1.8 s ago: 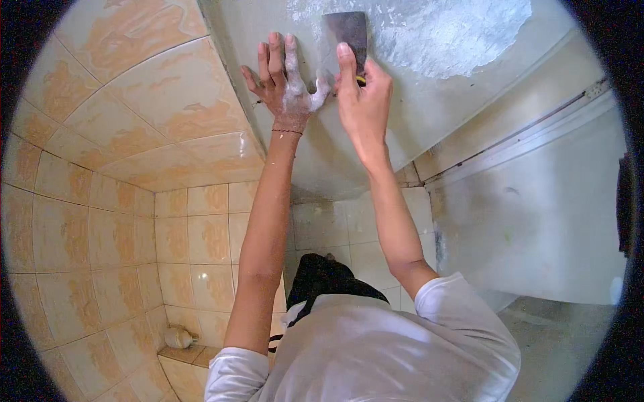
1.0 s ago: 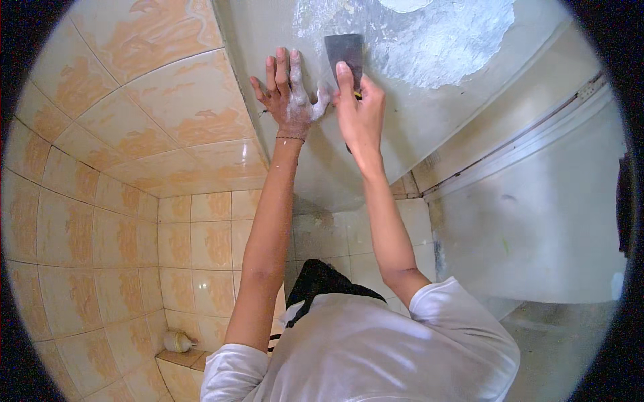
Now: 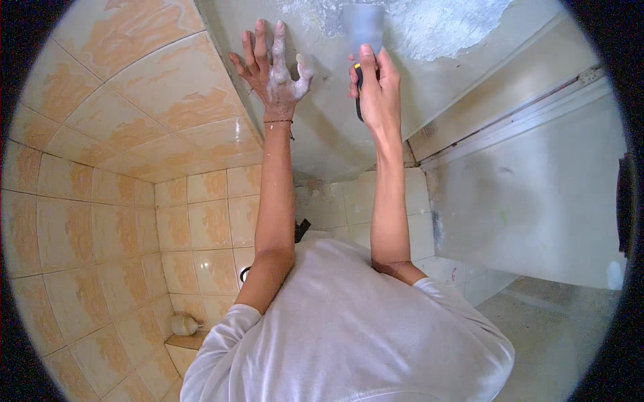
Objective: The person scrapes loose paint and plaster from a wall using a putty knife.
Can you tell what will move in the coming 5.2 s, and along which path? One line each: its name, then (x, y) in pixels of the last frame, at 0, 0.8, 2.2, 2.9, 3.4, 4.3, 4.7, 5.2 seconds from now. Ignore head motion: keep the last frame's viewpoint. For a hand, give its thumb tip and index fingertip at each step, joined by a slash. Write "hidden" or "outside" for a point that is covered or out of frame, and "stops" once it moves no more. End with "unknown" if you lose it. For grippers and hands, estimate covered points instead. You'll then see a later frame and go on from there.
putty knife with black and yellow handle: (362, 56) (355, 46) (354, 40) (357, 34) (353, 35) (350, 40) stops
right hand: (367, 46)/(354, 66) (351, 19)/(342, 44) (353, 11)/(343, 41) (354, 2)/(346, 36) (349, 6)/(344, 37) (347, 10)/(339, 43) stops

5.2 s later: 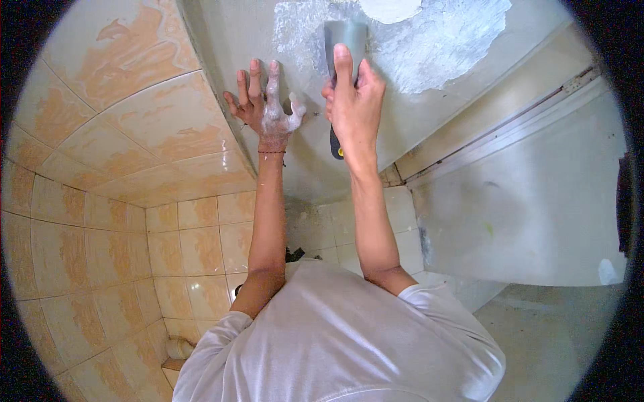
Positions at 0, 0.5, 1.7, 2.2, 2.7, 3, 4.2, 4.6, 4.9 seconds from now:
putty knife with black and yellow handle: (343, 77) (342, 70) (340, 71) (340, 47) (334, 83) (339, 90) (331, 82) (328, 92) (330, 90)
right hand: (341, 47)/(333, 81) (343, 40)/(333, 76) (339, 41)/(328, 76) (340, 17)/(331, 55) (329, 57)/(322, 84) (336, 75)/(332, 98) (330, 61)/(319, 88) (325, 64)/(326, 95) (327, 63)/(327, 94)

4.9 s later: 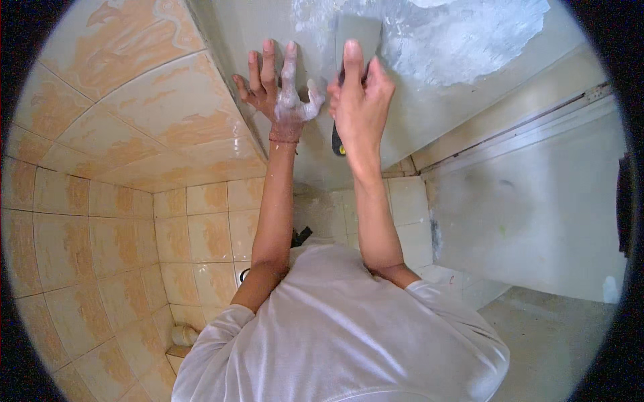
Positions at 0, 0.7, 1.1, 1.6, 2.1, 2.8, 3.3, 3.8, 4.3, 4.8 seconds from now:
putty knife with black and yellow handle: (351, 73) (350, 67) (354, 64) (356, 67) (355, 67) (354, 65) (353, 75) (356, 60) (361, 62) (363, 63)
right hand: (348, 43)/(347, 78) (349, 38)/(340, 72) (353, 35)/(343, 72) (356, 33)/(352, 67) (355, 34)/(352, 69) (353, 37)/(342, 73) (352, 41)/(341, 74) (360, 29)/(342, 62) (360, 33)/(352, 70) (356, 35)/(350, 67)

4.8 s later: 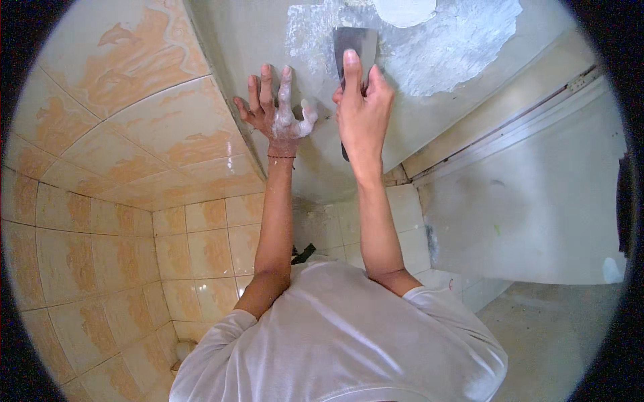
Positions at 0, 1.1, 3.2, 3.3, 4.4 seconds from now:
putty knife with black and yellow handle: (353, 81) (372, 101) (362, 73) (353, 74) (350, 80)
right hand: (347, 56)/(342, 86) (365, 88)/(356, 96) (351, 68)/(350, 83) (347, 68)/(348, 83) (353, 66)/(341, 90)

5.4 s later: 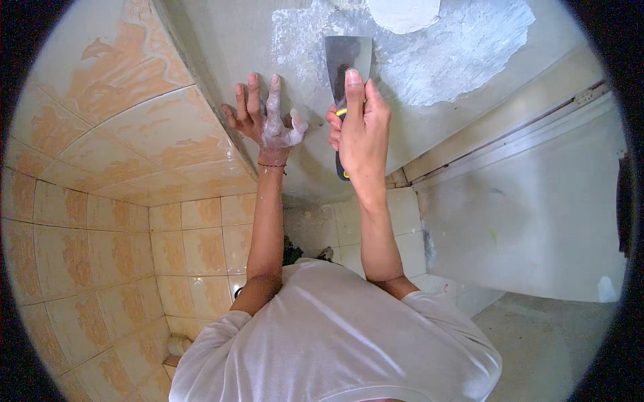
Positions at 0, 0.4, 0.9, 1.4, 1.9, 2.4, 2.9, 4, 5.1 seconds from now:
putty knife with black and yellow handle: (347, 96) (342, 93) (348, 94) (340, 93) (338, 110) (352, 110) (354, 100) (341, 105) (340, 110)
right hand: (351, 70)/(335, 97) (347, 69)/(332, 96) (351, 69)/(334, 96) (346, 68)/(330, 95) (333, 100)/(327, 114) (337, 106)/(345, 102) (344, 114)/(342, 112) (338, 113)/(330, 124) (337, 111)/(326, 126)

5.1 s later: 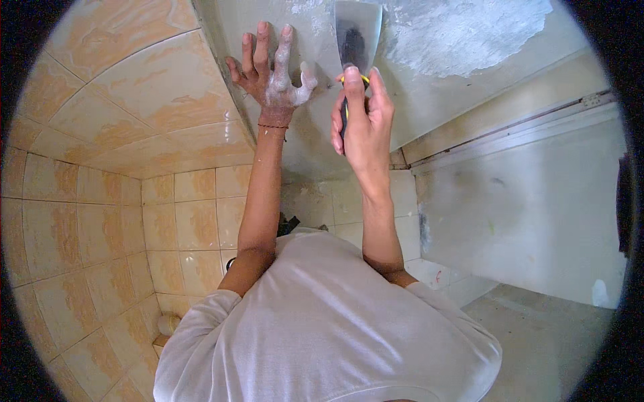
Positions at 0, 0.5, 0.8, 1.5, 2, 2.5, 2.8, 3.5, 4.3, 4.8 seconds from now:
putty knife with black and yellow handle: (354, 67) (356, 69) (356, 71) (347, 67) (347, 58) (347, 64) (353, 50) (349, 67) (349, 73) (339, 71)
right hand: (352, 66)/(338, 84) (354, 67)/(338, 85) (350, 72)/(339, 89) (341, 70)/(328, 89) (342, 66)/(328, 84) (342, 70)/(326, 81) (346, 54)/(335, 78) (343, 68)/(332, 89) (341, 77)/(330, 98) (337, 74)/(319, 86)

